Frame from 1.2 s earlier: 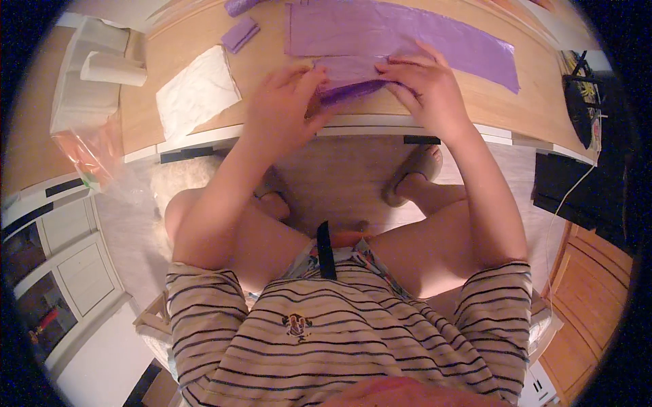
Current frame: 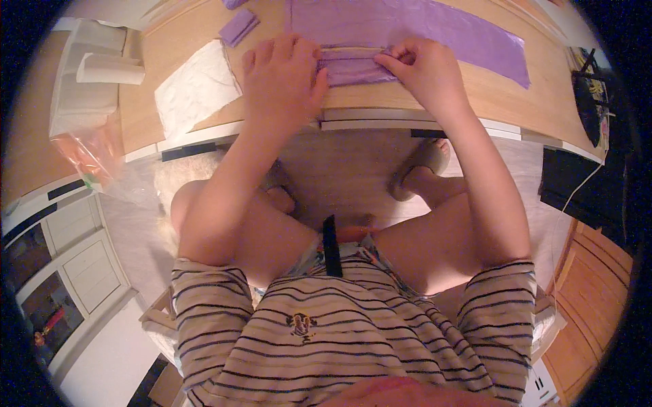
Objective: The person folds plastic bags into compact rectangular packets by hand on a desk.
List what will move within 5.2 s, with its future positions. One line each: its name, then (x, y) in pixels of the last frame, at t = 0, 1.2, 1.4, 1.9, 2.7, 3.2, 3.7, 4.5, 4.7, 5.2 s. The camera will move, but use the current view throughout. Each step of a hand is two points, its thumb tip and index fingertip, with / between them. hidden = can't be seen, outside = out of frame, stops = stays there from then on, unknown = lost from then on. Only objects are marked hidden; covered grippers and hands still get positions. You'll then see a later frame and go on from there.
folded purple plastic bag: (354, 69) (356, 68) (356, 67) (348, 86) (341, 89) (334, 81) (330, 76) stops
left hand: (322, 72)/(312, 55) (350, 128)/(337, 54) (348, 128)/(329, 57) (319, 122)/(326, 63) (328, 118)/(336, 102) (324, 102)/(320, 90) (318, 80)/(301, 83) (321, 97)/(306, 87) (317, 99)/(304, 88) (330, 127)/(322, 96)
right hand: (379, 57)/(395, 61) (353, 111)/(384, 50) (365, 110)/(387, 51) (391, 112)/(383, 89) (373, 103)/(355, 87) (358, 99)/(357, 83) (343, 75)/(354, 63) (338, 68)/(351, 54) stops

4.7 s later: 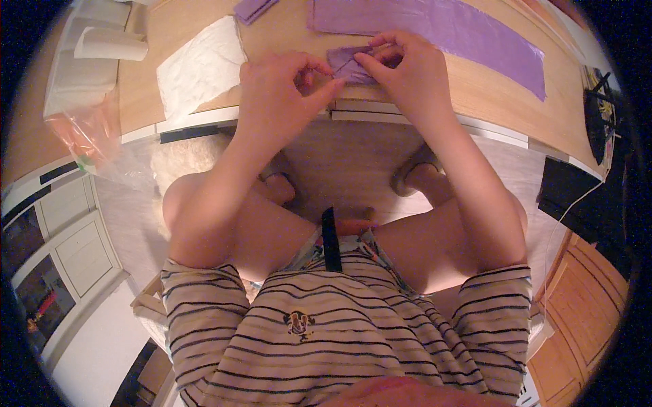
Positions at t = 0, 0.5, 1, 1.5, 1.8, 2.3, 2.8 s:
folded purple plastic bag: (350, 65) (348, 65) (355, 65) (355, 69) (357, 69) (350, 88) (347, 78)
left hand: (336, 87)/(323, 74) (347, 118)/(341, 84) (358, 116)/(348, 61) (350, 128)/(347, 62) (349, 125)/(347, 61) (334, 105)/(348, 73) (329, 84)/(322, 75)
right hand: (361, 58)/(375, 44) (358, 55)/(372, 44) (361, 57)/(374, 42) (363, 107)/(359, 46) (365, 105)/(362, 45) (370, 99)/(361, 66) (366, 83)/(373, 73)

